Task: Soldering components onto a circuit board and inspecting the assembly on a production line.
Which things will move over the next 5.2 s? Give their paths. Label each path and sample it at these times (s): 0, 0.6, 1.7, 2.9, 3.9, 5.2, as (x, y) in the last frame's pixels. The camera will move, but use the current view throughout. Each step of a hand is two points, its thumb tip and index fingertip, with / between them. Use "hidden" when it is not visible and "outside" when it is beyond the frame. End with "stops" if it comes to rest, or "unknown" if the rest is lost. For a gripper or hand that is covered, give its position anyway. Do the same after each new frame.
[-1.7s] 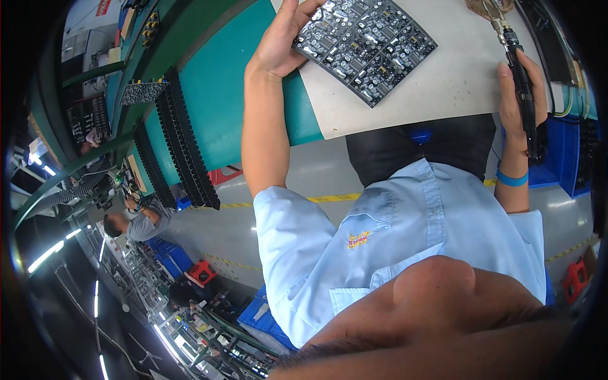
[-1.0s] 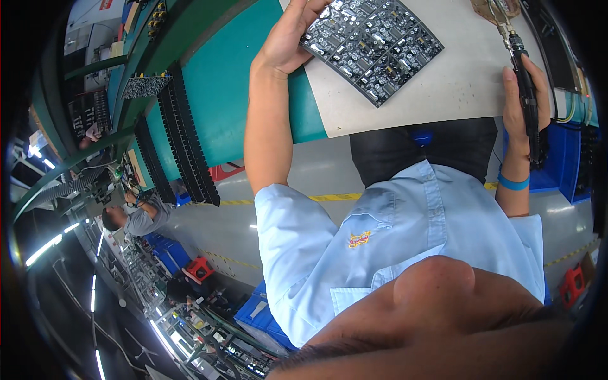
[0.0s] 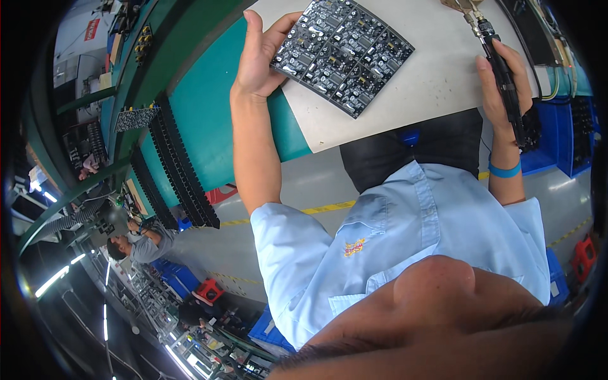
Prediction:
black circuit board panel: (343, 54) (328, 45) (330, 47) (321, 52) (327, 48) (328, 49)
black soldering iron: (500, 71) (499, 70) hidden (442, 108) (475, 92) (455, 82)
left hand: (238, 16)/(312, 10) (239, 13)/(289, 8) (242, 11)/(283, 8) (221, 16)/(283, 8) (218, 20)/(285, 9) (219, 29)/(286, 12)

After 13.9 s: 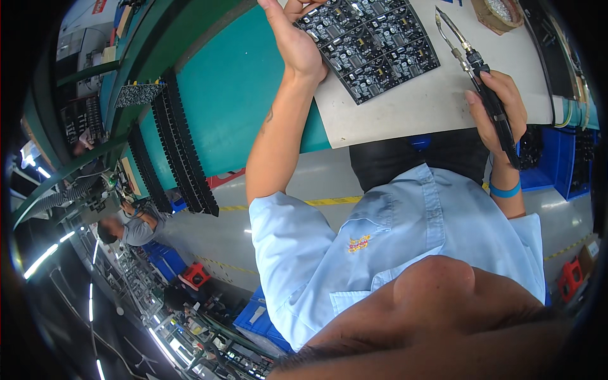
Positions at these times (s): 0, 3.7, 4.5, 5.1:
black soldering iron: (485, 88) hidden (485, 89) (508, 86)
left hand: (258, 1)/outside (251, 6)/outside (253, 11)/outside (263, 8)/(342, 1)

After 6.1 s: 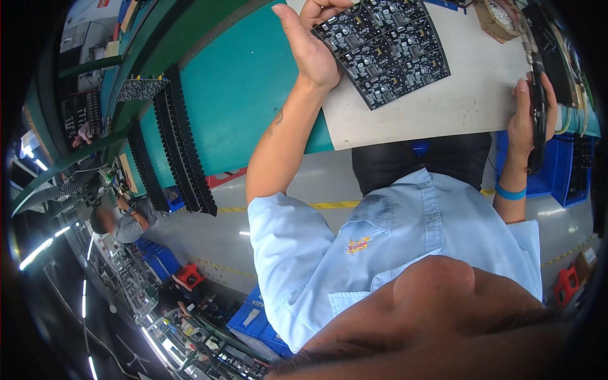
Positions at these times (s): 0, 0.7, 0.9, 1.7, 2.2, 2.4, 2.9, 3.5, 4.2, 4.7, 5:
black circuit board panel: (384, 50) (383, 50) (382, 50) (384, 51) (383, 50) (383, 49) (382, 48) (386, 46) outside outside outside
black soldering iron: (536, 93) (526, 94) (525, 92) (523, 92) (522, 91) (522, 91) (521, 92) (522, 91) (519, 96) (523, 85) (514, 79)
right hand: (519, 81)/(533, 70) (512, 90)/(526, 77) (509, 89)/(522, 74) stops

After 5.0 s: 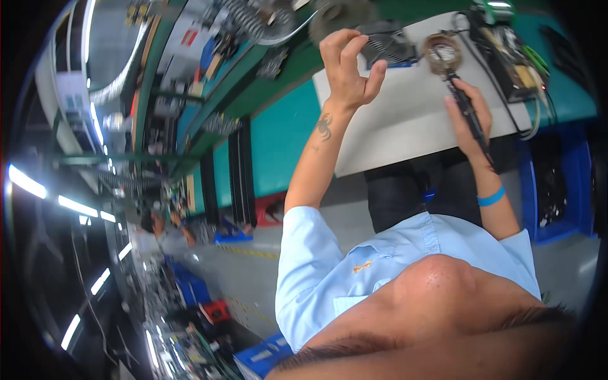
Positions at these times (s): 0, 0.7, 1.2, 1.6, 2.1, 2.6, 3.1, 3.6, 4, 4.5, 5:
black soldering iron: (461, 100) (471, 108) (471, 104) (469, 103) (468, 108) (469, 107) (475, 102) (481, 109) (482, 109) (481, 110) (474, 109)
black circuit board panel: hidden outside outside outside outside (405, 8) (354, 124) (370, 111) (368, 113) (363, 112) (364, 108)
left hand: (382, 53)/(369, 34) outside outside outside outside outside (322, 104)/(334, 108) (333, 81)/(351, 85) (336, 89)/(353, 86) (328, 128)/(331, 127) (344, 89)/(346, 89)
right hand: (453, 102)/(458, 83) (453, 110)/(468, 86) (452, 109)/(468, 83) (452, 109)/(466, 84) (452, 105)/(465, 82) (454, 105)/(465, 82) (457, 102)/(467, 79) (463, 98)/(474, 80) (465, 106)/(476, 89) (468, 108)/(477, 91) (458, 110)/(469, 91)

